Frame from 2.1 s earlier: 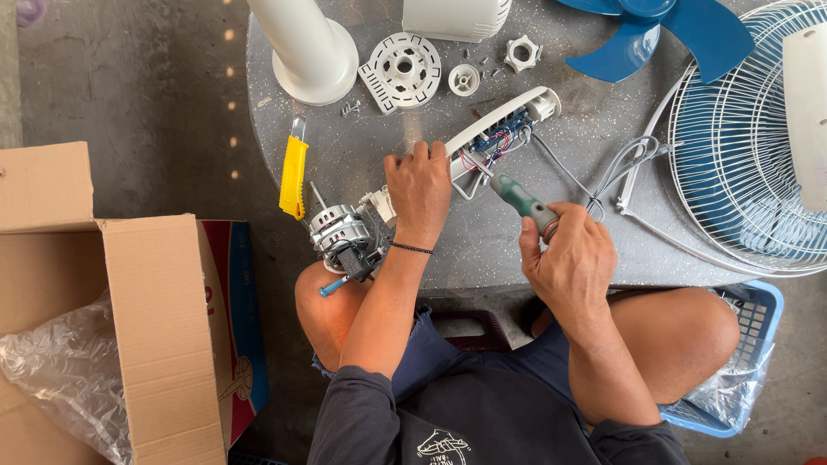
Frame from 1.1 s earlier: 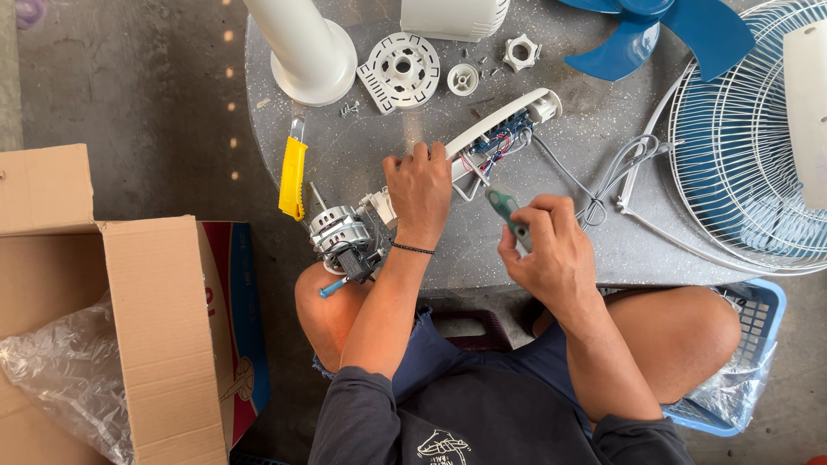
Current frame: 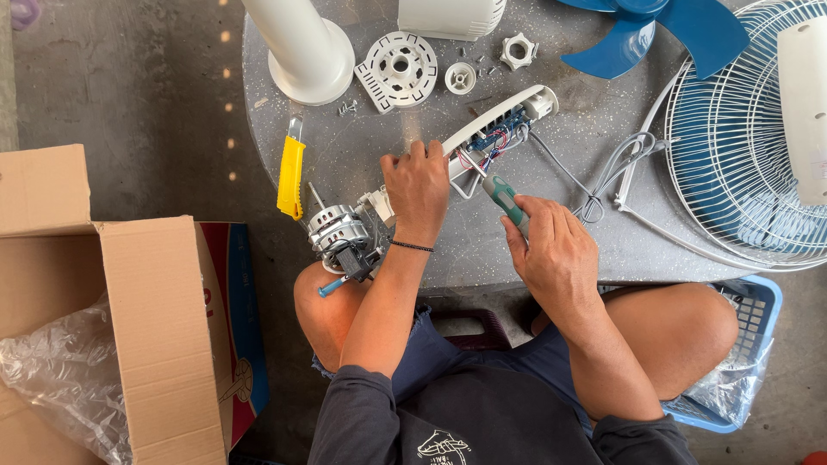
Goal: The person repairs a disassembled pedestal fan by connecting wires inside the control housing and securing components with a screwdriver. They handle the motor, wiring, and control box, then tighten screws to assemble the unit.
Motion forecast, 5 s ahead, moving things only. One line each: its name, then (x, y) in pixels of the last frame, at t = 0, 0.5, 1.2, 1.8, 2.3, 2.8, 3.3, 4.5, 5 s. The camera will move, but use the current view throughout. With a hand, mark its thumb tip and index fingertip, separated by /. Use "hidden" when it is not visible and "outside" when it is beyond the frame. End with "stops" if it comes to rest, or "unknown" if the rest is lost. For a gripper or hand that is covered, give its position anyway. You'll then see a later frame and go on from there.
green-handled screwdriver: (499, 192) (500, 193) (555, 223) (528, 236) (520, 245) stops
white fan control housing with wiring and motor: (450, 160) (450, 160) (450, 160) (453, 167) (440, 174) (431, 178) (417, 199) (427, 207) (421, 208)
left hand: (446, 155)/(435, 159) (444, 154)/(435, 158) (447, 159)/(434, 159) (422, 247)/(397, 194) (356, 284)/(325, 242) (358, 277)/(338, 229) (314, 264)/(303, 200) (318, 253)/(272, 182) (439, 234)/(428, 181)
right hand: (504, 218)/(522, 201) (502, 222)/(525, 202) (571, 245)/(593, 229) (555, 262)/(563, 240) (539, 272)/(550, 245) (530, 272)/(546, 244) (509, 225)/(528, 186) (487, 230)/(487, 194) (482, 225)/(483, 196)

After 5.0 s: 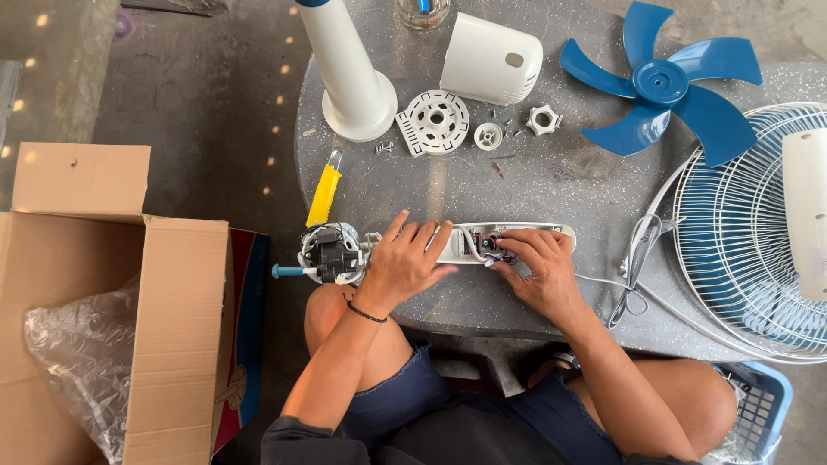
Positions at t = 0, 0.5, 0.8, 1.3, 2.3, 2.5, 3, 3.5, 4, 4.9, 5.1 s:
left hand: (453, 270)/(450, 221) (447, 265)/(468, 226) (449, 264)/(452, 231) (442, 248)/(466, 237) (453, 268)/(457, 234) (451, 269)/(460, 232) (447, 264)/(467, 228) (447, 262)/(459, 238) stops
right hand: (495, 268)/(499, 241) (490, 264)/(491, 251) (493, 260)/(493, 249) (510, 267)/(493, 254) (495, 268)/(492, 256) (489, 267)/(490, 256) (480, 256)/(485, 249) (518, 265)/(516, 257) (516, 267)/(508, 256) (513, 262)/(516, 260) (505, 265)/(509, 257)

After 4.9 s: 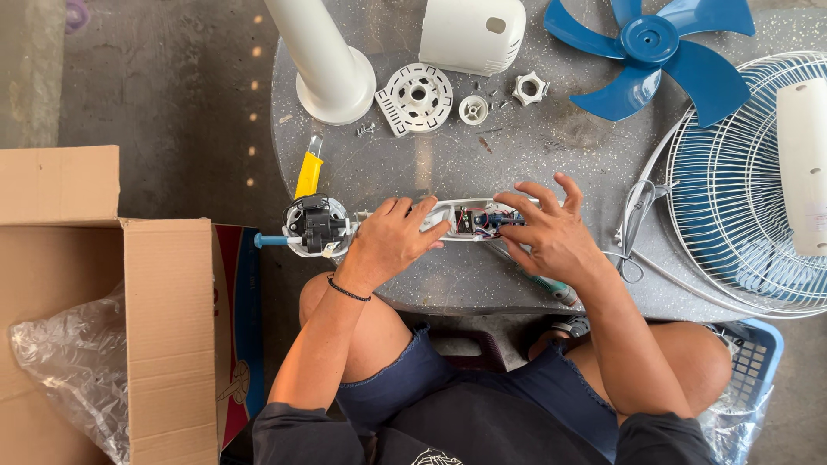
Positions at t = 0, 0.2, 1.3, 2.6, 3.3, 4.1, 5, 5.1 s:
right hand: (503, 240)/(506, 237) (495, 243)/(499, 234) (502, 246)/(501, 239) (506, 234)/(511, 230) (512, 250)/(506, 237) (554, 229)/(553, 218) (525, 247)/(517, 238) (524, 248)/(517, 237)

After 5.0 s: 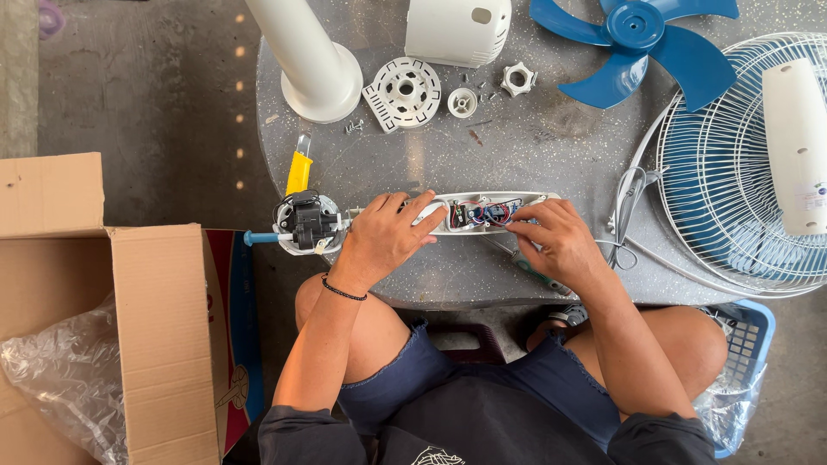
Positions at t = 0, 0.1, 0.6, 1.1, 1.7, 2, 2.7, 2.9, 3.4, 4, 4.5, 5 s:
left hand: (431, 245)/(445, 207) (431, 245)/(443, 207) (430, 243)/(445, 205) (432, 242)/(438, 203) (430, 243)/(437, 205) (432, 242)/(437, 205) (431, 227)/(452, 206) stops
right hand: (519, 236)/(511, 227) (519, 238)/(511, 227) (529, 240)/(512, 231) (529, 216)/(530, 197) (510, 231)/(514, 213) (513, 206)/(515, 197) (493, 231)/(501, 221) (496, 226)/(505, 218) (502, 236)/(493, 222) (525, 229)/(525, 218) (517, 246)/(505, 225) (517, 229)/(518, 213)

